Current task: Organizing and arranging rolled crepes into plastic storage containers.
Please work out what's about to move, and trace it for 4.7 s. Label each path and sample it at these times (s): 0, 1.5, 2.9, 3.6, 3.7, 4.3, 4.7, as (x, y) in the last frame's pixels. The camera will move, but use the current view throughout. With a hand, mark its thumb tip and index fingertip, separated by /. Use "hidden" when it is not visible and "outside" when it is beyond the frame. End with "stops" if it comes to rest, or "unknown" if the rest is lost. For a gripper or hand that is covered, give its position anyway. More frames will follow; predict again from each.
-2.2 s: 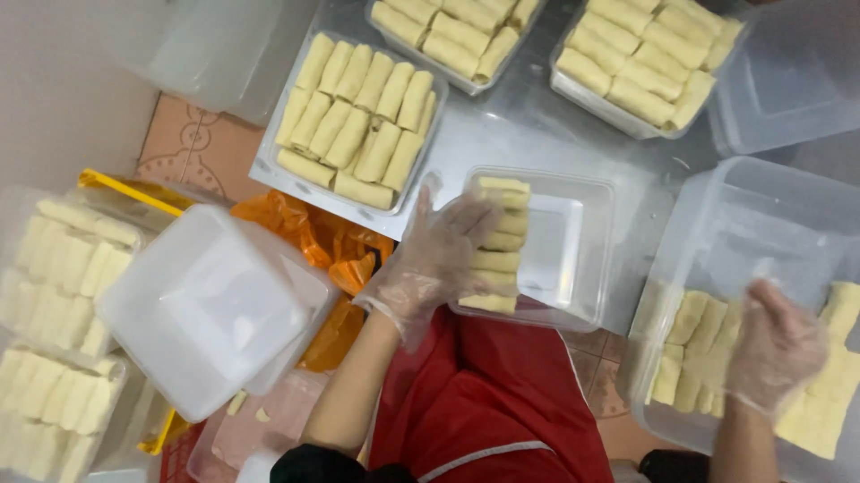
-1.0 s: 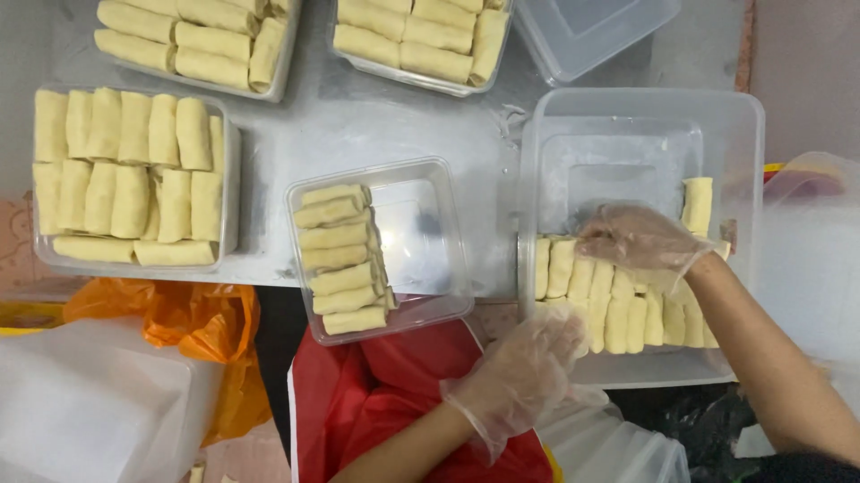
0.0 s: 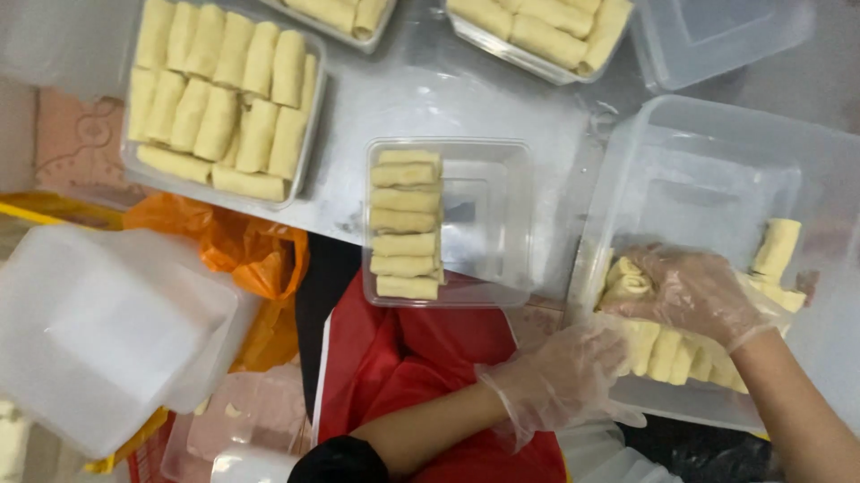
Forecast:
bunch of three rolled crepes: (634, 284) (467, 344) (389, 368) (443, 356) (455, 350) (503, 287) (445, 268)
bunch of three rolled crepes: (618, 288) (461, 323) (414, 372) (396, 360) (391, 355) (337, 317) (345, 311)
left hand: (622, 419)/(621, 352) (507, 390)/(499, 320) (439, 417)/(404, 328) (422, 404)/(417, 316) (435, 399)/(408, 322) (307, 339)/(353, 263) (310, 329)/(363, 262)
right hand: (609, 314)/(625, 251) (538, 343)/(550, 284) (422, 413)/(437, 337) (449, 382)/(484, 335) (483, 361)/(492, 321) (501, 319)/(491, 266) (467, 316)/(454, 264)

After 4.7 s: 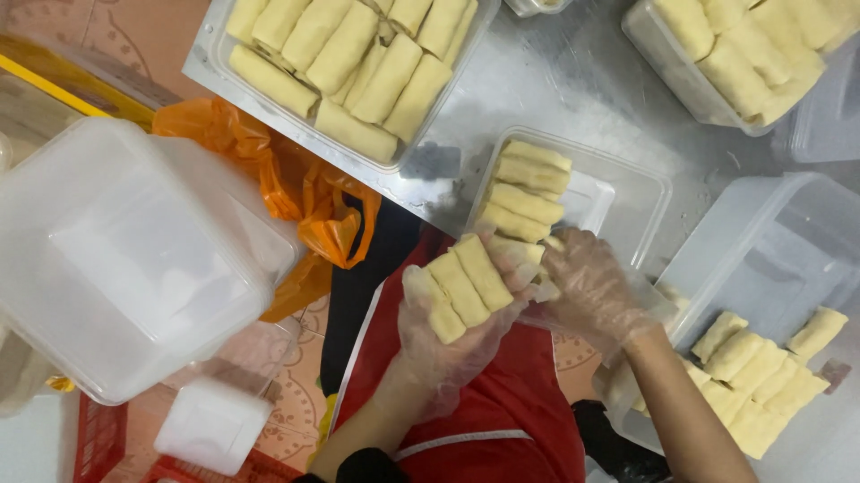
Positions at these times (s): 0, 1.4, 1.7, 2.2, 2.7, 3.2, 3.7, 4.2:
bunch of three rolled crepes: (460, 287) (452, 280) (452, 282) (459, 289) (462, 284) (554, 323) (576, 195) (570, 187)
left hand: (422, 298)/(484, 235) (386, 261)/(470, 236) (390, 264)/(475, 232) (400, 272)/(488, 236) (422, 272)/(488, 236) (547, 388)/(539, 259) (501, 290)/(459, 206) (509, 255)/(471, 187)
right hand: (543, 312)/(541, 254) (559, 311)/(556, 282) (559, 300)/(577, 259) (567, 299)/(582, 255) (566, 293)/(581, 253) (503, 360)/(554, 267) (580, 226)/(587, 158) (556, 232)/(560, 176)

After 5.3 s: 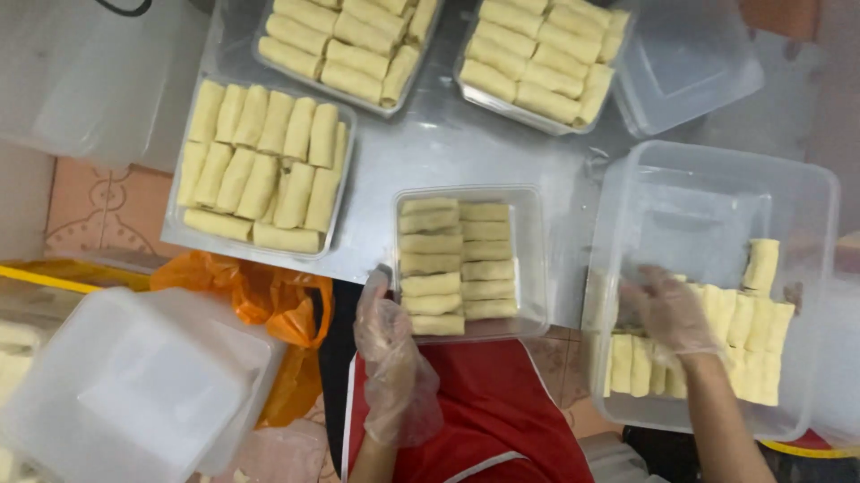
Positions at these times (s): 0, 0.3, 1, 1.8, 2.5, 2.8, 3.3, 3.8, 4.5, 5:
rolled crepe: hidden hidden (607, 293) (515, 336) (537, 270) (521, 234) stops
rolled crepe: hidden hidden hidden (492, 327) (432, 302) (428, 304) (461, 298) (520, 286) stops
left hand: (403, 312)/(388, 283) (416, 308)/(395, 278) (425, 303)/(399, 272) (491, 341)/(494, 310) (431, 316)/(425, 295) (412, 302)/(428, 301) (446, 320)/(438, 296) (511, 321)/(505, 275) (493, 319)/(494, 277) (495, 307)/(484, 272)
right hand: (621, 284)/(637, 269) (607, 276)/(610, 274) (580, 290)/(611, 255) (511, 356)/(510, 316) (527, 278)/(532, 258) (508, 242)/(531, 219) (485, 304)/(482, 291) (515, 299)/(527, 291) (519, 306)/(508, 281) (521, 320)/(514, 292)

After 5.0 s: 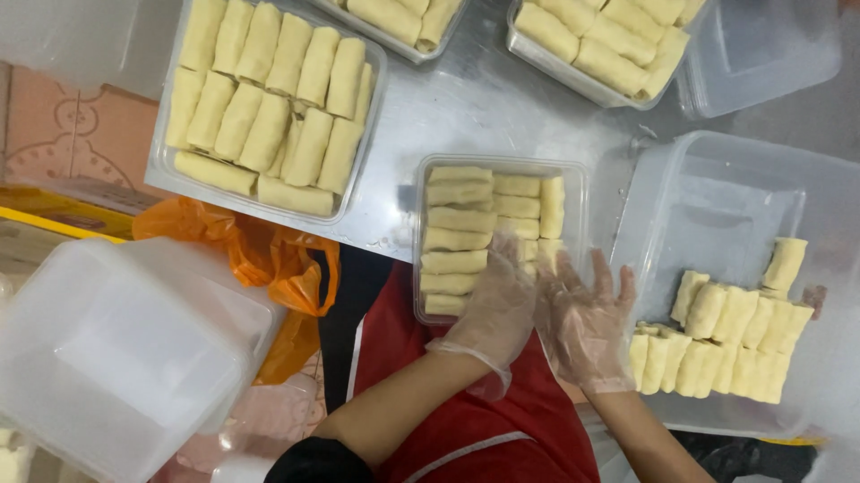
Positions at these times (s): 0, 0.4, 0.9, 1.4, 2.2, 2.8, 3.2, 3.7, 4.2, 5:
bunch of rolled crepes: (704, 306) (704, 306) (704, 306) (704, 306) (704, 306) (704, 306) (711, 311) (706, 311) (723, 337) (513, 271)
left hand: (526, 289)/(518, 249) (557, 255)/(567, 225) (565, 273)/(560, 214) (577, 299)/(566, 225) (565, 279)/(560, 220) (707, 336)/(702, 311) (712, 291)/(717, 300) (706, 294)/(721, 305) (704, 285)/(719, 301) (446, 337)/(410, 282)
right hand: (549, 303)/(544, 272) (556, 229)/(544, 194) (561, 240)/(542, 209) (559, 267)/(545, 216) (795, 265)/(811, 264) (767, 283)/(771, 271) (696, 299)/(715, 293) (687, 331)/(687, 307) (698, 339)/(713, 309) (512, 269)/(530, 247)

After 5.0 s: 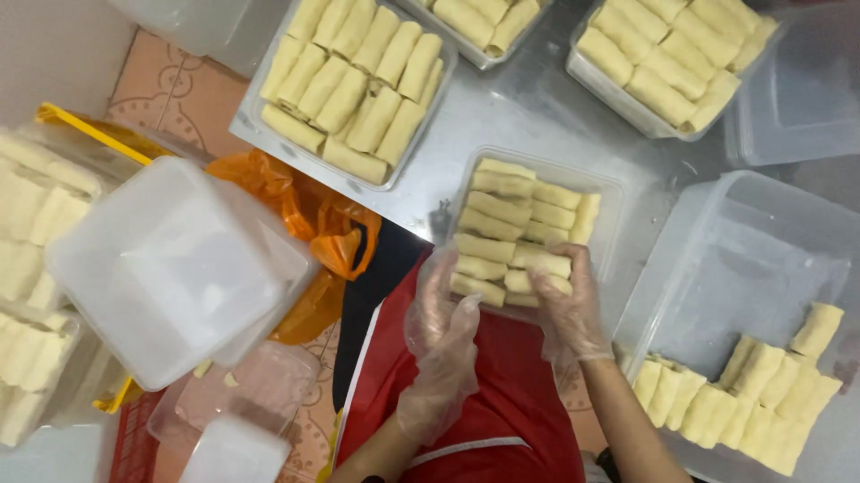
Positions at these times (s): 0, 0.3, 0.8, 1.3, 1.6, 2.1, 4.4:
bunch of rolled crepes: (540, 272) (525, 273) (518, 270) (527, 260) (527, 268) (522, 257) (541, 266)
left hand: (474, 302)/(449, 252) (475, 291)/(457, 255) (481, 291)/(469, 259) (482, 291)/(474, 255) (483, 288)/(474, 257) (489, 283)/(481, 253) (496, 279)/(485, 239)
right hand: (540, 269)/(560, 251) (518, 309)/(535, 250) (517, 311)/(514, 229) (527, 268)/(533, 212) (534, 245)/(530, 227) (503, 256)/(528, 211) (723, 319)/(737, 321)

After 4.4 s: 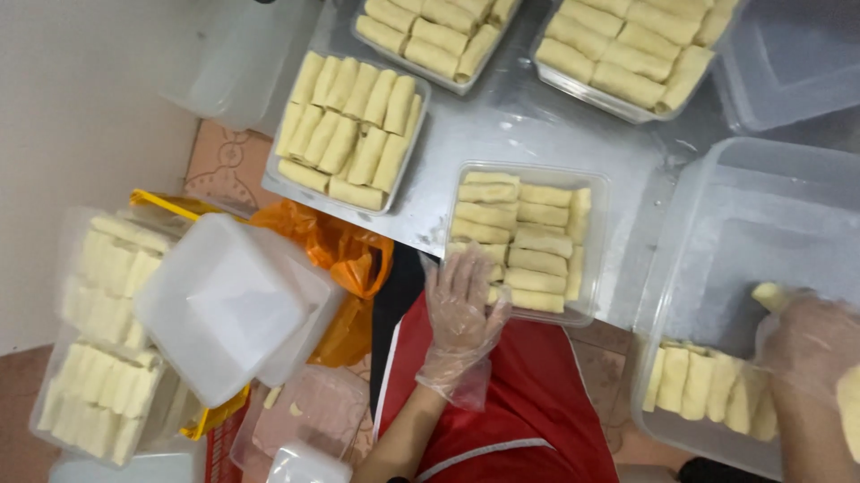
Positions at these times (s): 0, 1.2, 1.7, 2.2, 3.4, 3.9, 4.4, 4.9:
rolled crepe: hidden (755, 317) (597, 241) (545, 234) stops
rolled crepe: (771, 297) (768, 309) (612, 239) (551, 227) (704, 249) (703, 276) stops
left hand: (505, 294)/(486, 258) (670, 446)/(675, 396) (654, 436)/(658, 420) (474, 303)/(466, 286) (549, 327)/(537, 292) (534, 279)/(532, 279) (538, 298)/(530, 296) (564, 282)/(551, 271)
right hand: (795, 317)/(813, 318) (733, 319)/(780, 311) (590, 260)/(596, 224) (544, 238)/(532, 218) (665, 261)/(686, 237) (670, 287)/(689, 259) (668, 287)/(686, 263) (665, 286)/(681, 263)

